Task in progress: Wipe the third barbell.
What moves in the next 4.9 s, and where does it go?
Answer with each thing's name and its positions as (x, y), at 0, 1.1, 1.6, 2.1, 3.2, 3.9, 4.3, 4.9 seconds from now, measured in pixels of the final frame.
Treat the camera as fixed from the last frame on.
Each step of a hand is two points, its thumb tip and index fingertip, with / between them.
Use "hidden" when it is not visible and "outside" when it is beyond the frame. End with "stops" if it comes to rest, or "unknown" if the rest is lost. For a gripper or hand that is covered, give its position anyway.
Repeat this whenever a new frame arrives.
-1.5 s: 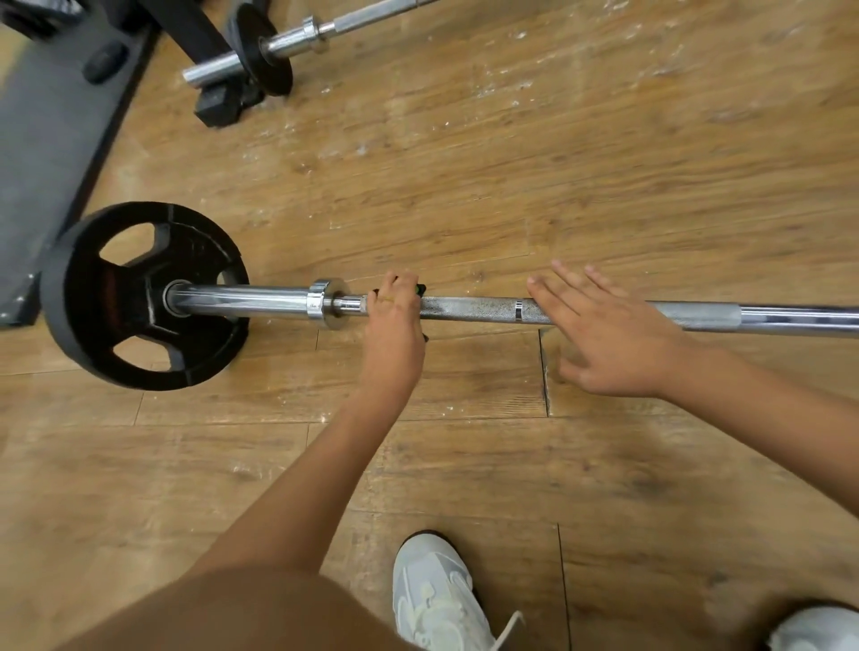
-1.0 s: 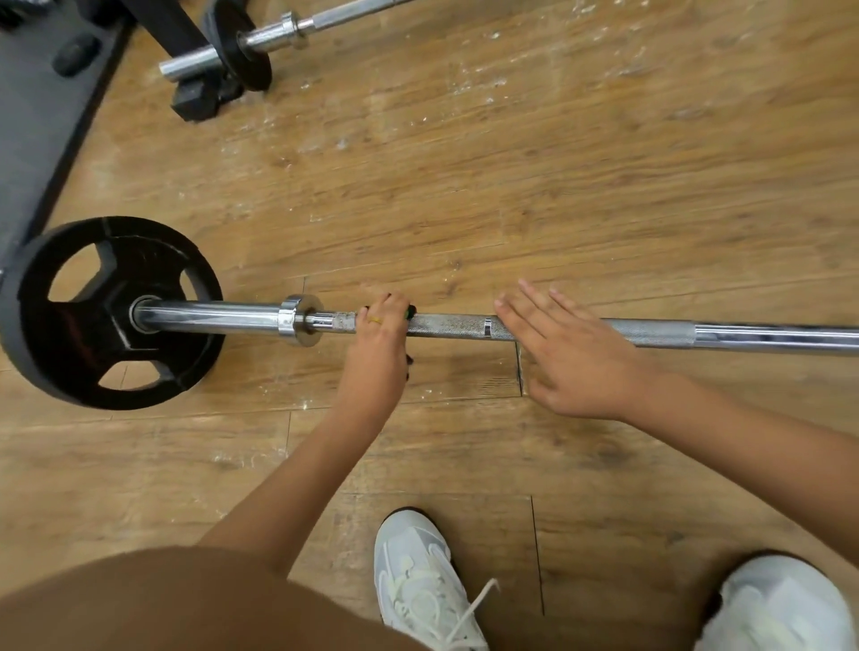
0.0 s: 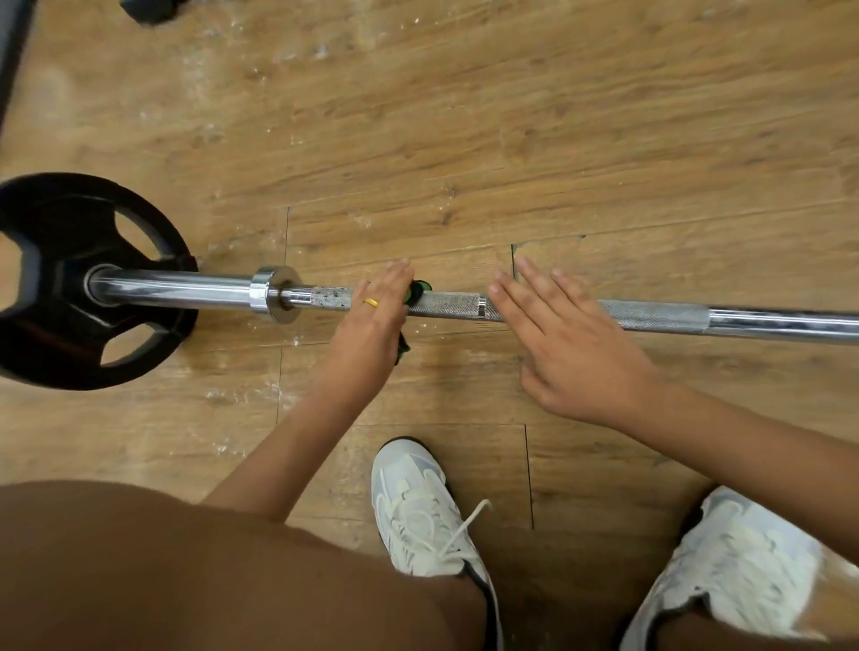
chrome barbell with large black plate: (463, 306) (463, 331) (476, 300) (479, 257) (397, 223) (428, 218) (430, 230) (436, 265)
green and black cloth: (416, 291) (435, 315) (454, 286) (456, 237) (417, 227) (462, 223) (464, 233) (463, 270)
left hand: (391, 312)/(404, 271) (403, 347)/(423, 296) (413, 320)/(437, 260) (453, 244)/(452, 207) (370, 226)/(366, 201) (371, 223)/(365, 191) (375, 240)/(359, 204) (398, 271)/(384, 231)
right hand: (528, 359)/(504, 280) (526, 381)/(498, 309) (533, 348)/(507, 274) (527, 306)/(510, 230) (444, 226)/(429, 197) (498, 250)/(469, 196) (495, 257)/(469, 208) (501, 289)/(470, 242)

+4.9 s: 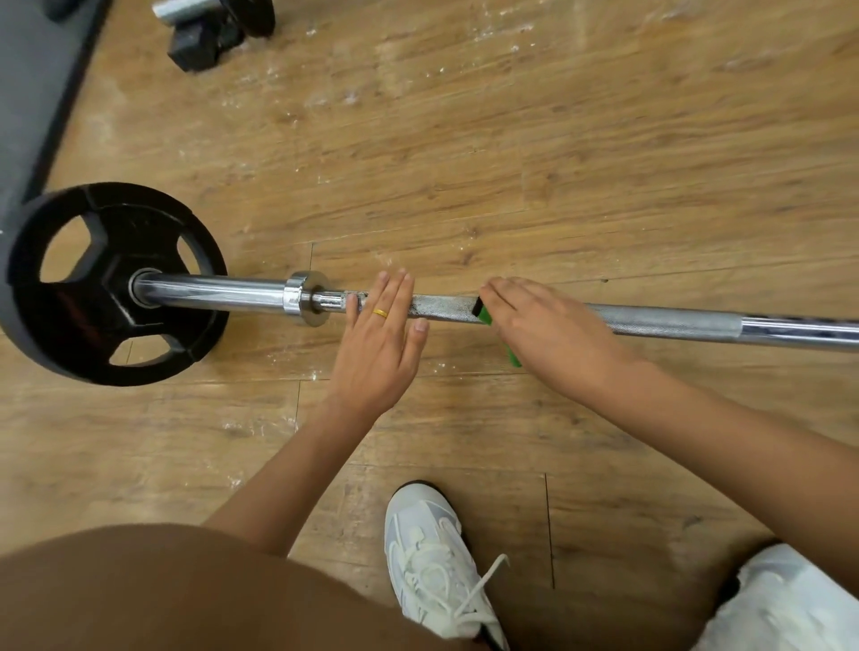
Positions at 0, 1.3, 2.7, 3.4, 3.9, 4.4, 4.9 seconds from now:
chrome barbell with large black plate: (456, 309) (484, 379) (480, 351) (492, 281) (511, 255) (513, 251) (511, 265)
green and black cloth: (483, 314) (514, 391) (502, 360) (519, 283) (559, 258) (543, 254) (554, 269)
left hand: (419, 315)/(406, 274) (468, 410)/(444, 350) (471, 373)/(452, 316) (462, 295)/(450, 250) (473, 269)/(458, 223) (503, 270)/(488, 221) (495, 285)/(486, 233)
right hand: (521, 333)/(491, 287) (561, 403)/(520, 356) (549, 367)/(506, 322) (564, 296)/(526, 245) (604, 280)/(573, 225) (580, 276)/(556, 220) (585, 293)/(570, 237)

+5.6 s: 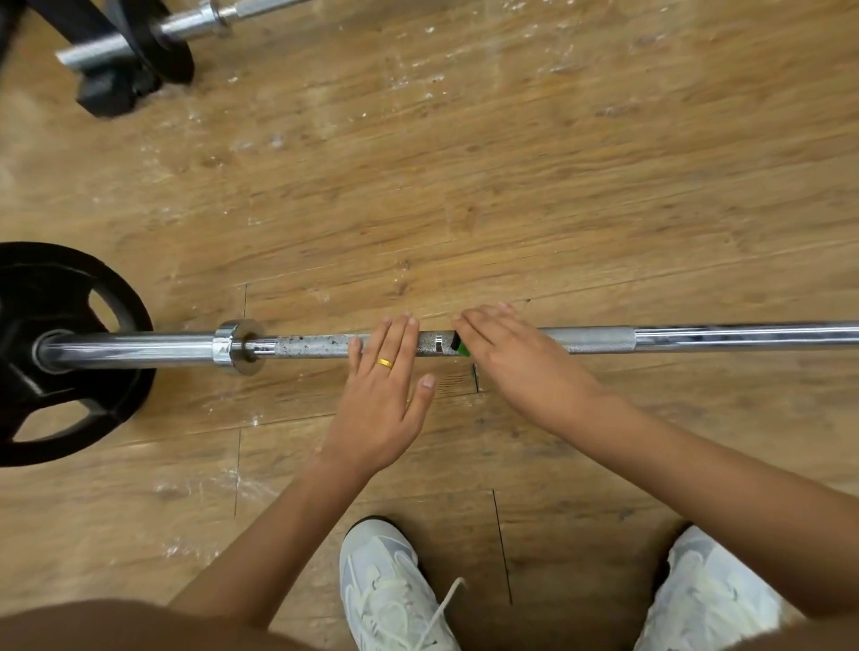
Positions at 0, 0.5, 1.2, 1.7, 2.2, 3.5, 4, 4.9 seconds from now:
chrome barbell with large black plate: (436, 344) (437, 381) (427, 420) (433, 407) (436, 354) (441, 265) (472, 274) (485, 280)
green and black cloth: (462, 346) (479, 388) (452, 429) (463, 416) (475, 356) (484, 263) (515, 273) (522, 279)
left hand: (429, 371)/(412, 318) (423, 417)/(409, 359) (427, 458)/(401, 401) (424, 441)/(403, 385) (421, 382)/(409, 330) (429, 294)/(419, 237) (478, 293)/(447, 246) (477, 297)/(461, 253)
right hand: (502, 354)/(462, 310) (523, 399)/(475, 351) (485, 431)/(446, 392) (500, 418)/(456, 377) (490, 364)/(479, 320) (501, 283)/(496, 243) (535, 287)/(525, 247) (532, 286)/(528, 253)

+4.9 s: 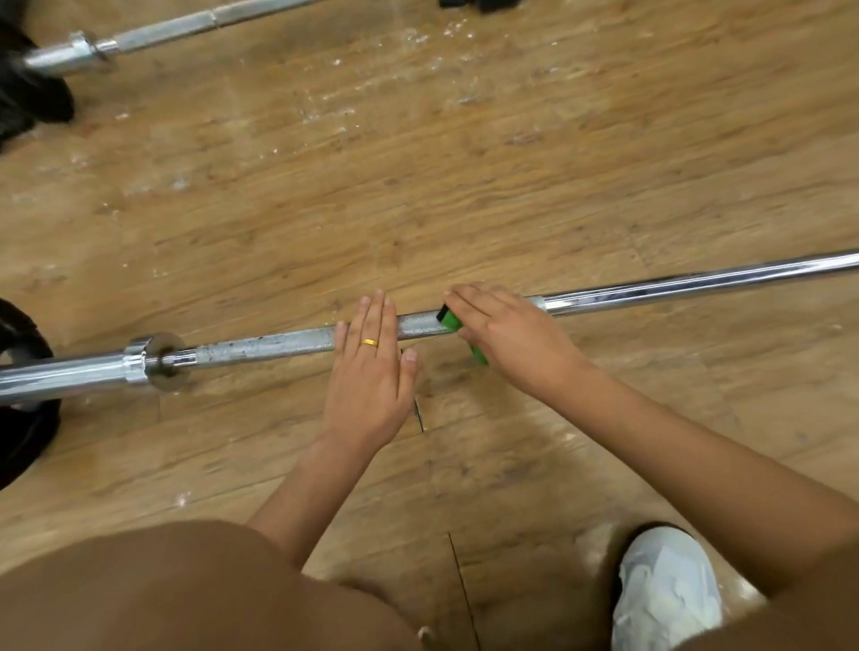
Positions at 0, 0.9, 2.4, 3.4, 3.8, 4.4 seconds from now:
chrome barbell with large black plate: (413, 325) (418, 371) (420, 485) (414, 427) (408, 378) (408, 329)
green and black cloth: (451, 319) (464, 369) (471, 490) (475, 419) (466, 371) (430, 326)
left hand: (407, 345)/(386, 299) (420, 405)/(393, 350) (415, 525)/(390, 459) (407, 447)/(382, 390) (407, 396)/(378, 342) (412, 372)/(389, 315)
right hand: (461, 327)/(454, 292) (468, 372)/(458, 335) (511, 494)/(458, 450) (488, 419)/(474, 378) (483, 374)/(470, 336) (446, 333)/(433, 302)

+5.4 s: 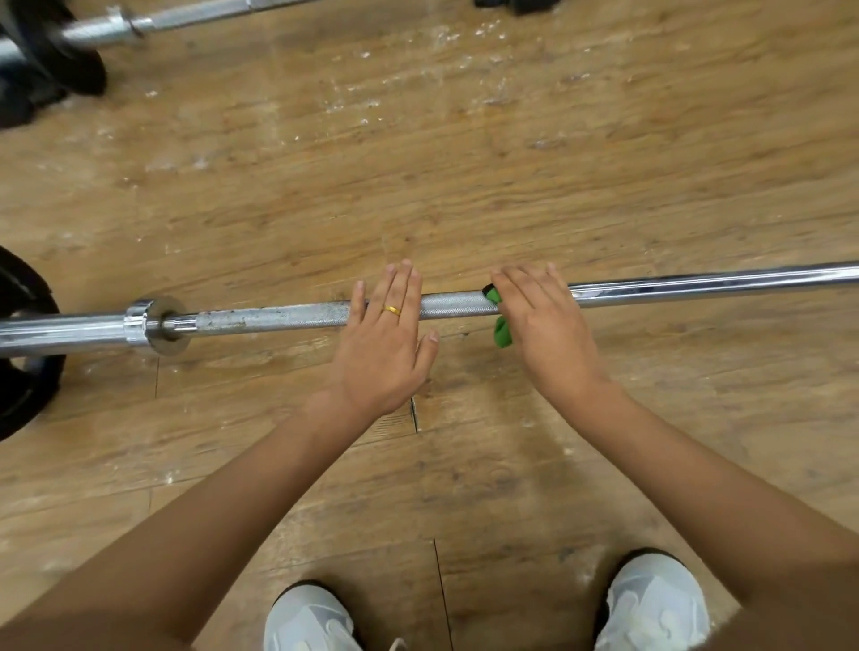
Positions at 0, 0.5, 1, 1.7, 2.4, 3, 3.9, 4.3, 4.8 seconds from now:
chrome barbell with large black plate: (432, 306) (433, 316) (434, 316) (435, 326) (437, 387) (444, 450) (441, 405) (440, 352) (438, 309)
green and black cloth: (499, 315) (484, 321) (509, 311) (508, 334) (486, 396) (485, 452) (520, 416) (531, 360) (528, 316)
left hand: (432, 329)/(412, 272) (431, 344)/(411, 282) (429, 346)/(411, 284) (434, 358)/(412, 298) (432, 432)/(414, 364) (435, 501)/(419, 430) (437, 452)/(416, 381) (441, 388)/(415, 327) (440, 345)/(411, 282)
right hand: (522, 309)/(506, 268) (488, 305)/(492, 290) (510, 313)/(514, 288) (513, 310)/(514, 298) (492, 375)/(491, 356) (498, 447)/(492, 419) (534, 402)/(520, 380) (548, 345)/(534, 326) (541, 300)/(534, 279)

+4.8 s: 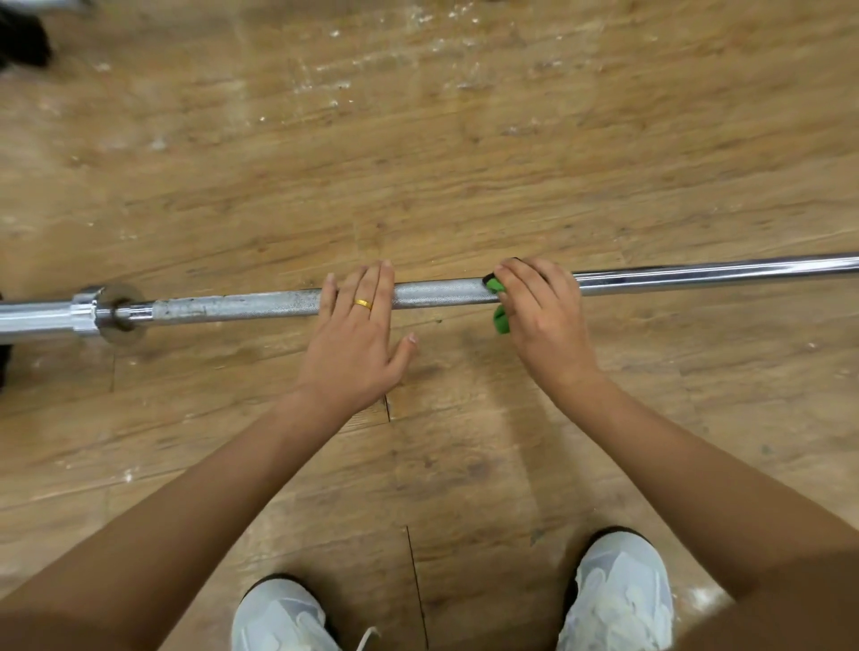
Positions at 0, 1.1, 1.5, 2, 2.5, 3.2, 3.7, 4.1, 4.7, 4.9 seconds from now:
chrome barbell with large black plate: (408, 295) (418, 280) (359, 298) (359, 308) (370, 302) (367, 301) (368, 279) (368, 253) (366, 230) (366, 225)
green and black cloth: (499, 302) (474, 288) (478, 300) (498, 307) (541, 304) (520, 306) (514, 285) (512, 258) (511, 235) (499, 233)
left hand: (411, 332)/(381, 267) (421, 336)/(398, 260) (468, 341)/(449, 272) (465, 362)/(446, 281) (477, 354)/(446, 273) (472, 343)/(454, 270) (471, 315)/(453, 245) (466, 287)/(446, 221) (464, 272)/(442, 197) (462, 269)/(444, 191)
right hand: (512, 286)/(505, 265) (479, 275)/(471, 256) (482, 291)/(474, 268) (502, 299)/(493, 277) (551, 286)/(538, 277) (523, 292)/(515, 273) (520, 272)/(510, 254) (524, 259)/(517, 224) (525, 232)/(511, 206) (520, 236)/(502, 205)

